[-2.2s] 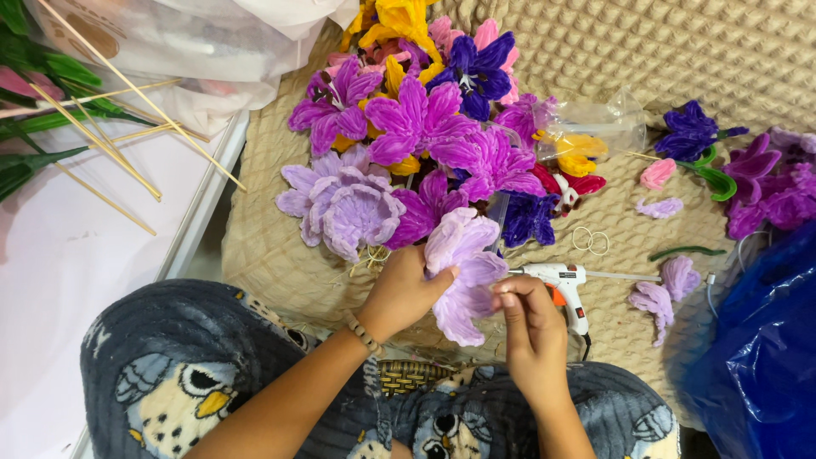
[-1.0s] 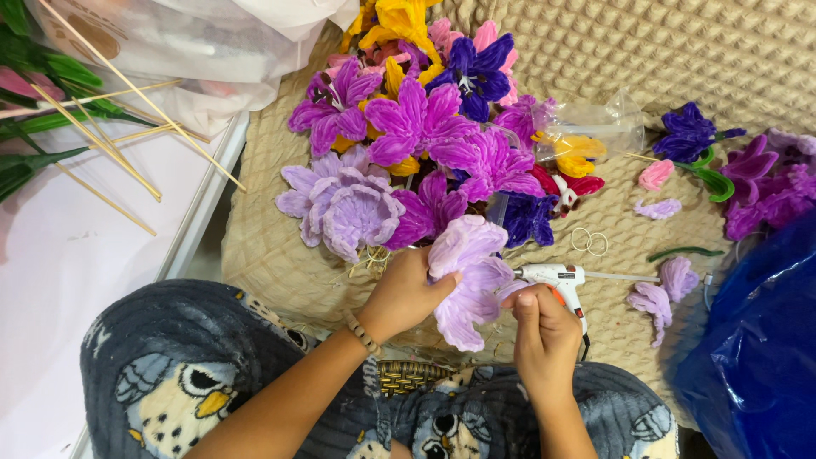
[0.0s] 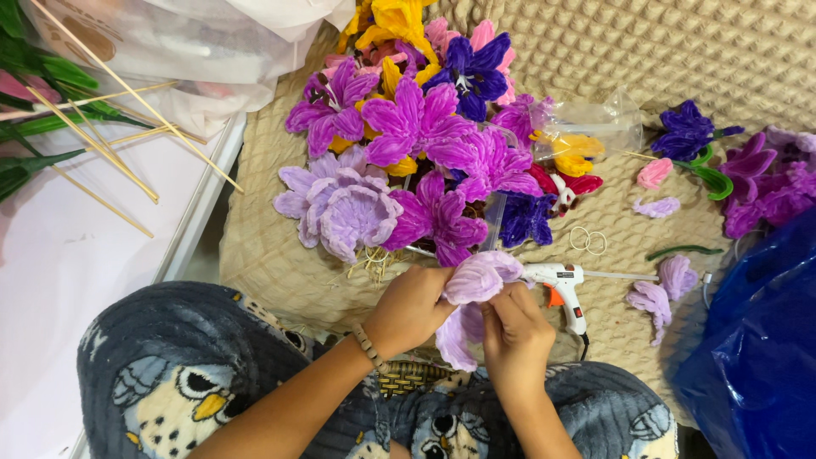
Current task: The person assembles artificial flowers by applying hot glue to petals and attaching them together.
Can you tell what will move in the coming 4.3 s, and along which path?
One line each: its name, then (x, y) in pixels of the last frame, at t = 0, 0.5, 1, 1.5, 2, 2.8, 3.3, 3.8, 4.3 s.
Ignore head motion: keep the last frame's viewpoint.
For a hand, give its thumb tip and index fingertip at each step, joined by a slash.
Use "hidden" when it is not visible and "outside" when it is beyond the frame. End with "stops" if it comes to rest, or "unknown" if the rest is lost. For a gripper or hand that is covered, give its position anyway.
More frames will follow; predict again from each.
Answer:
lavender pipe-cleaner flower: (474, 296) (476, 294) (489, 304) (488, 303) (487, 299) (492, 297) (487, 292) (453, 270) (440, 250)
short wooden stick: hidden hidden hidden hidden hidden hidden hidden (495, 297) (540, 306)
left hand: (459, 295)/(454, 298) (466, 291)/(459, 296) (455, 305)/(461, 300) (451, 304)/(464, 286) (448, 305)/(456, 291) (451, 303)/(462, 277) (450, 293)/(453, 294) (436, 267)/(432, 271) (428, 233)/(408, 267)
right hand: (488, 298)/(480, 299) (492, 294)/(486, 292) (477, 308)/(484, 296) (485, 305)/(481, 294) (476, 303)/(481, 300) (462, 304)/(476, 298) (462, 295)/(493, 269) (490, 292)/(489, 318) (503, 288)/(509, 302)

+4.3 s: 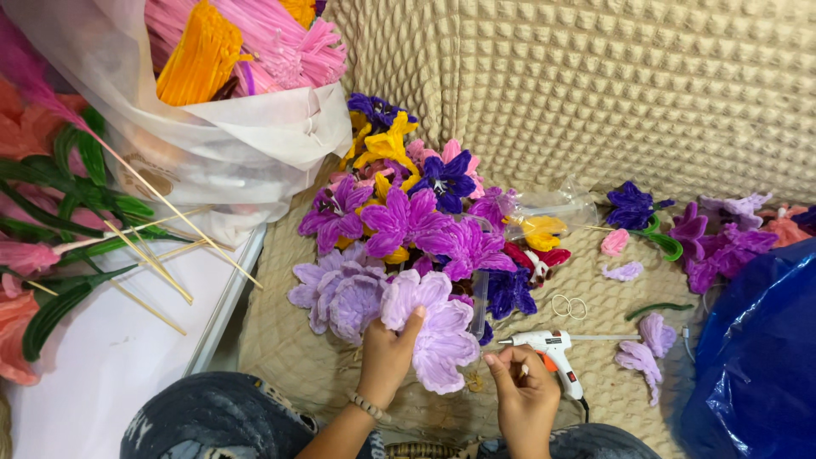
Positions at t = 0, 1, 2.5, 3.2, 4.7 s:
lavender pipe-cleaner flower: (432, 326) (441, 332) (445, 335) (463, 336) (453, 342)
left hand: (421, 312)/(406, 344) (434, 323)/(432, 310) (432, 325)/(436, 324) (455, 338)/(452, 318) (485, 394)/(482, 362)
right hand: (490, 355)/(497, 368) (468, 362)/(470, 339) (468, 355)/(465, 347) (494, 344)/(484, 345) (472, 360)/(477, 348)

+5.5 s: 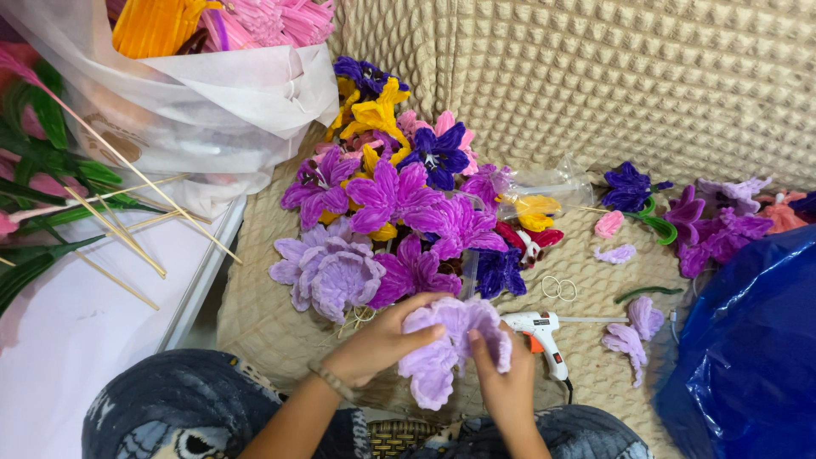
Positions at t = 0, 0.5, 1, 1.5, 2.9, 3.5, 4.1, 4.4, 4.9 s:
lavender pipe-cleaner flower: (451, 344) (433, 354) (430, 362) (433, 361) (432, 366) (436, 347) (487, 318) (464, 317) (466, 321)
left hand: (445, 331)/(454, 295) (434, 324)/(440, 304) (433, 328)/(437, 327) (437, 331)/(441, 321) (432, 325)/(431, 338) (421, 307)/(428, 296) (471, 382)/(471, 293) (454, 338)/(446, 354) (454, 337)/(444, 303)
right hand: (473, 336)/(471, 348) (455, 340)/(462, 354) (450, 343)/(453, 354) (454, 341)/(456, 349) (453, 345)/(460, 359) (454, 341)/(454, 351) (480, 331)/(476, 324) (455, 337)/(466, 361) (452, 341)/(459, 345)

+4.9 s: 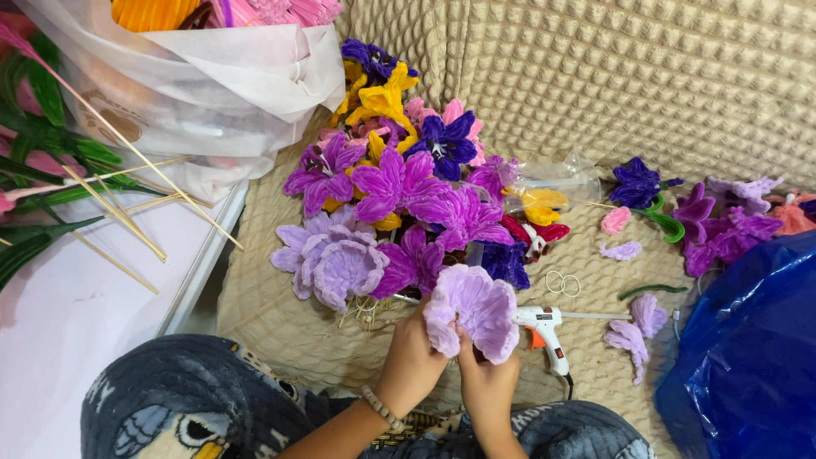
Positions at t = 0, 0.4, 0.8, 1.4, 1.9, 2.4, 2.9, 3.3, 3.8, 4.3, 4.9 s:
lavender pipe-cleaner flower: (472, 312) (473, 315) (484, 339) (470, 331) (465, 361) (458, 367) (376, 277) (427, 306) (439, 319) (440, 318) (413, 300)
short wooden stick: hidden hidden hidden hidden hidden hidden (547, 387) (521, 406) (506, 386) (497, 379) (501, 344)
left hand: (459, 329)/(450, 294) (464, 337)/(459, 336) (467, 342)/(463, 348) (473, 344)/(472, 347) (486, 360)/(488, 362) (484, 363)/(492, 363) (418, 317)/(436, 315) (422, 338)/(433, 362) (465, 352)/(482, 377) (459, 343)/(449, 380) (443, 339)/(462, 343)
right hand: (457, 333)/(464, 337) (466, 337)/(478, 333) (470, 344)/(475, 344) (463, 345)/(468, 347) (439, 347)/(444, 352) (432, 359)/(439, 366) (505, 346)/(494, 348) (482, 354)/(485, 346) (475, 346)/(475, 350) (484, 343)/(485, 346) (466, 334)/(465, 313)

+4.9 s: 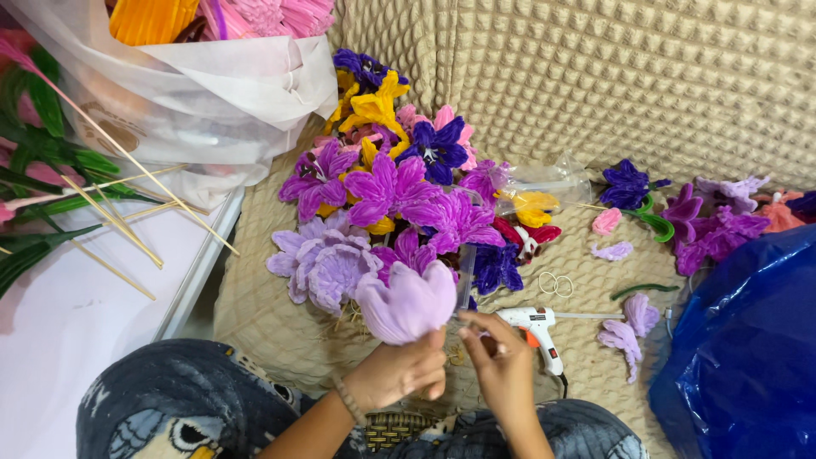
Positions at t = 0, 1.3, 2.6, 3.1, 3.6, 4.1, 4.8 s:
lavender pipe-cleaner flower: (407, 302) (467, 369) (338, 268) (335, 278) stops
short wooden stick: (495, 344) hidden (491, 336) (473, 318) (427, 355) (439, 364) (394, 341)
left hand: (437, 339)/(456, 344) (457, 407)/(465, 323) (343, 260)/(296, 264) (286, 293)/(270, 261) (423, 346)/(426, 343) (429, 357)/(419, 377) (377, 319)/(383, 337)
right hand: (461, 335)/(459, 315) (473, 428)/(495, 311) (475, 330)/(464, 323) (470, 336)/(455, 327) (433, 360)/(424, 365) (451, 364)/(453, 383) (444, 367)/(453, 376)

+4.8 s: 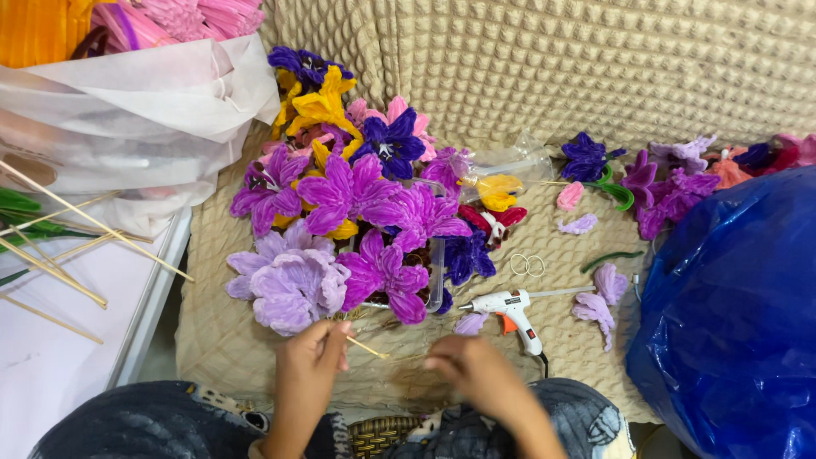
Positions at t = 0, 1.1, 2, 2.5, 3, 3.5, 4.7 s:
lavender pipe-cleaner petal: (611, 283) (632, 267) (401, 342) (402, 338) (396, 337) (399, 335) (407, 336)
lavender pipe-cleaner petal: (594, 310) (594, 310) (604, 292) (629, 236) (586, 258) (410, 317) (598, 281)
curved lavender pipe-cleaner petal: hidden hidden (584, 307) (590, 256) (478, 288) stops
left hand: (346, 327)/(355, 344) (400, 350)/(412, 349) (406, 342)/(407, 326) (415, 337)/(418, 328) (411, 332)/(412, 322) (413, 326)/(406, 306) (401, 322)/(426, 332)
right hand: (421, 365)/(431, 372) (625, 281)/(622, 271) (604, 306)/(601, 293) (613, 249)/(630, 243) (555, 264)/(568, 262) (412, 351)/(413, 343) (581, 313)/(558, 320)

